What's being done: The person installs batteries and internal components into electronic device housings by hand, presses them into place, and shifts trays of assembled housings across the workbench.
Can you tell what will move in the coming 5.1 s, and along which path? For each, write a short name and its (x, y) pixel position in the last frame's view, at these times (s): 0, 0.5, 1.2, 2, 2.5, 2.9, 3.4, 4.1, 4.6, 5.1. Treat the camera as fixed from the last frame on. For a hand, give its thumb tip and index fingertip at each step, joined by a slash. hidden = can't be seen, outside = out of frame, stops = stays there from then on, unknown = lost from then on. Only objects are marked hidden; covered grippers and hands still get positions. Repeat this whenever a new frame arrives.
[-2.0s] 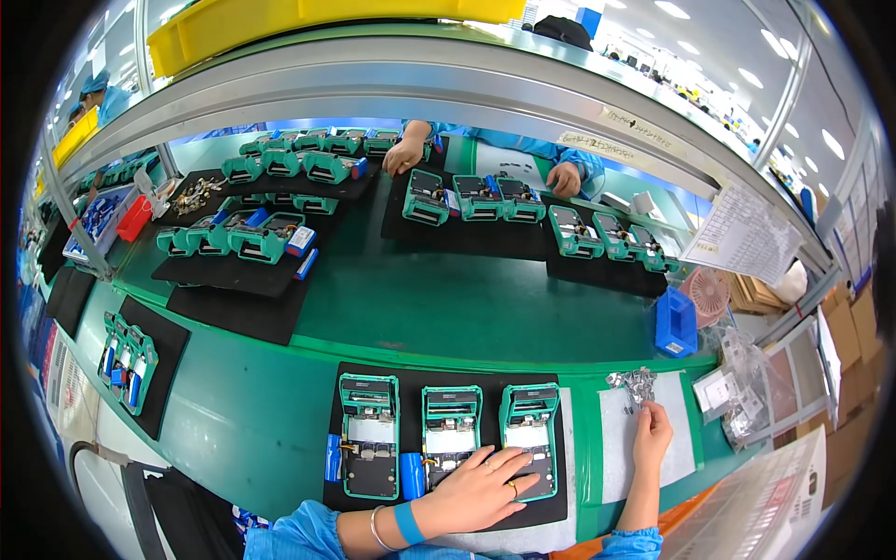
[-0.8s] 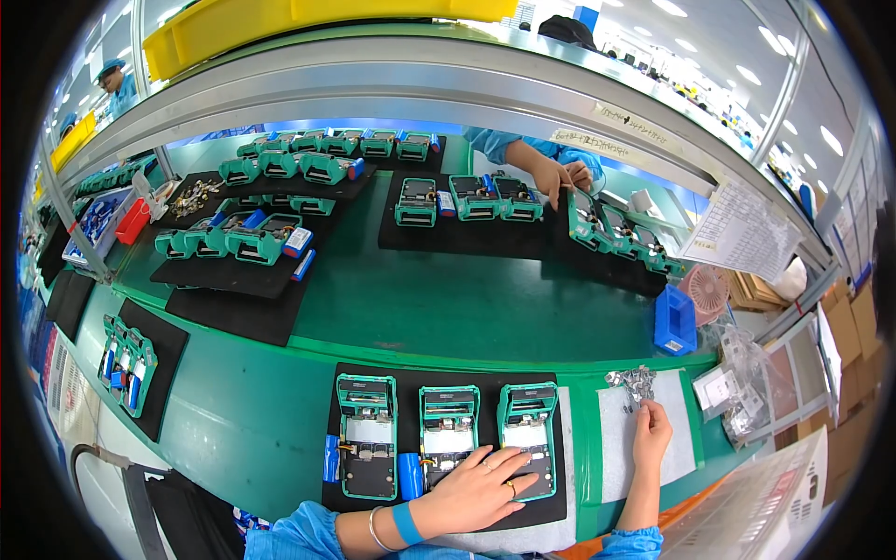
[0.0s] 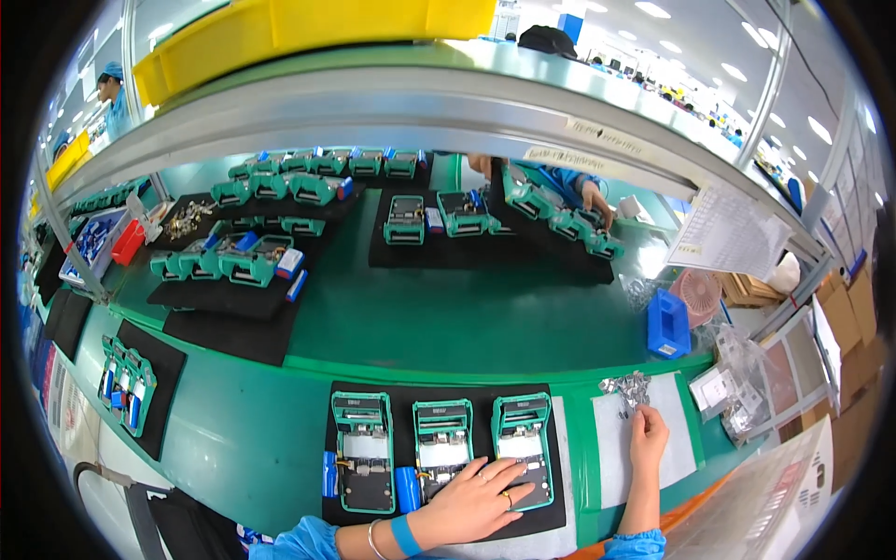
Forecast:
right hand: (640, 414)/(638, 409) (638, 413)/(637, 409) (639, 413)/(637, 409) (637, 414)/(636, 410) (635, 414)/(635, 410) (640, 411)/(640, 405) (588, 274)/(566, 270) (568, 226)/(560, 232) (583, 239)/(558, 221) (587, 396)/(588, 413)

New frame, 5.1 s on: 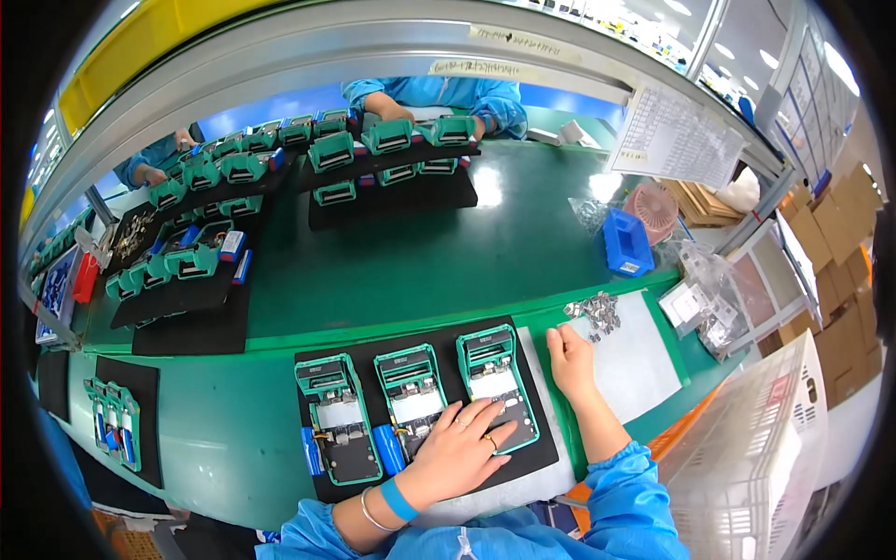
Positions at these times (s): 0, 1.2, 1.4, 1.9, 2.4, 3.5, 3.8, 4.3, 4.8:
left hand: (505, 460)/(514, 424) (495, 464)/(509, 426) (496, 464)/(508, 426) (504, 466)/(511, 432) (508, 477)/(511, 450) (505, 479)/(514, 445) (503, 476)/(511, 444) (456, 495)/(460, 466) (444, 487)/(443, 468)
right hand: (551, 325)/(556, 343) (557, 370)/(556, 362) (557, 371)/(559, 364) (511, 389)/(504, 382) (501, 399)/(487, 386) (563, 359)/(563, 357) (554, 373)/(552, 366) (556, 366)/(555, 361) (443, 411)/(432, 402)

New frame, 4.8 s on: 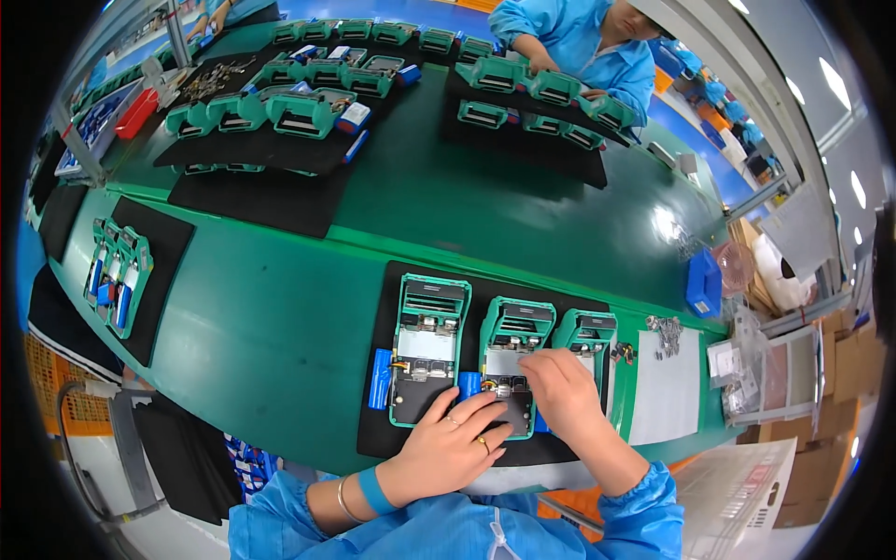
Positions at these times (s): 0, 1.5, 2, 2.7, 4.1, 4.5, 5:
left hand: (498, 452)/(507, 432) (493, 453)/(510, 426) (490, 451)/(502, 426) (393, 290)/(403, 269) (418, 304)/(415, 281) (413, 304)/(413, 283) (400, 295)/(403, 278)
right hand: (529, 374)/(527, 362) (508, 372)/(507, 358) (619, 362)/(620, 356) (488, 374)/(490, 367) (427, 365)/(420, 350) (433, 355)/(435, 352) (432, 378)/(442, 376)

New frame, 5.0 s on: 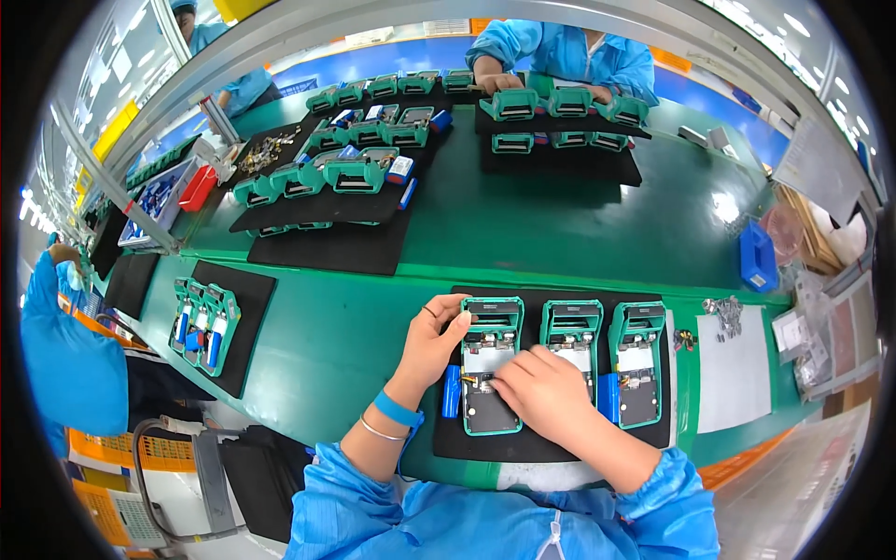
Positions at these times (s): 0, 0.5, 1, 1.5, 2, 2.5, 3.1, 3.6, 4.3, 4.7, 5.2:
black foam tray with three green housings: (557, 375) (557, 375) (557, 375) (557, 375) (557, 375) (557, 375) (558, 372) (536, 355) (493, 320) (554, 271) (592, 235)
left hand: (467, 314)/(469, 300) (468, 321)/(468, 307) (458, 305)/(461, 287) (469, 358)/(475, 284) (457, 356)/(458, 295) (532, 302)/(508, 292) (565, 290)/(529, 295) (517, 284)/(490, 280) (414, 337)/(425, 344) (523, 312)/(542, 307) (616, 268)/(628, 280)
right hand: (501, 384)/(509, 381) (494, 360)/(500, 362) (504, 415)/(514, 412) (523, 461)/(525, 452) (484, 453)/(479, 425) (554, 500)/(538, 485) (597, 492)/(574, 462) (604, 468)/(576, 435) (660, 344)/(646, 331) (687, 349)/(674, 356) (674, 344)/(672, 330)

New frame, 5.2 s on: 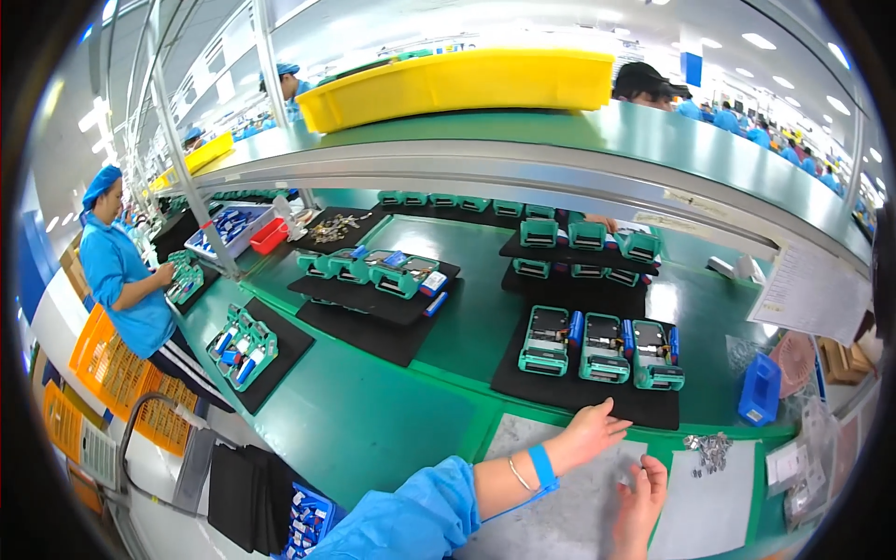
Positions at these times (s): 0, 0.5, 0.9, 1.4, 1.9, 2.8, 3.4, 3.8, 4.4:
left hand: (607, 398)/(620, 410) (375, 350)/(346, 335) (389, 368)/(349, 336) (403, 351)/(365, 321) (468, 330)/(438, 300) (360, 293)/(348, 283) (369, 285)/(364, 283) (502, 380)/(498, 365) (490, 361)/(489, 358)
right hand: (643, 473)/(647, 460) (592, 487)/(589, 482) (557, 502)/(556, 497) (559, 503)/(554, 500) (569, 497)/(564, 494) (578, 491)/(574, 489) (584, 482)/(583, 478) (669, 404)/(689, 391) (653, 399)/(667, 384)

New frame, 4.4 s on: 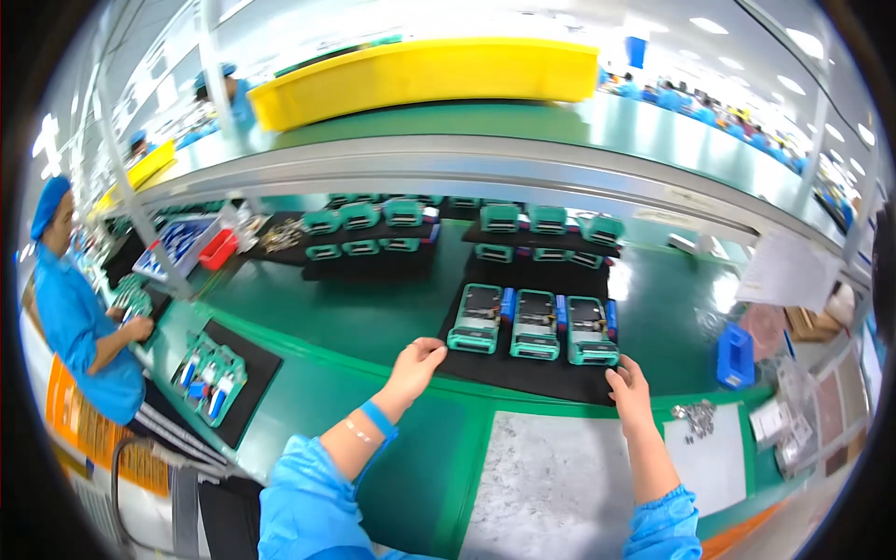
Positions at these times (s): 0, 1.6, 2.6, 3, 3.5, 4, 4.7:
black foam tray with three green housings: (224, 378) (390, 451) (413, 446) (494, 464) (511, 468) stops
left hand: (446, 348)/(445, 346) (300, 416)/(296, 406) (329, 422)/(314, 423) (411, 440)/(399, 407) (428, 445)/(412, 411) (432, 442)/(424, 412) (445, 530)/(461, 496)
right hand: (611, 372)/(624, 357) (541, 507)/(532, 499) (492, 492)/(499, 490) (588, 491)/(591, 485) (665, 434)/(685, 411) (663, 449)/(665, 444) (662, 452)/(662, 450)

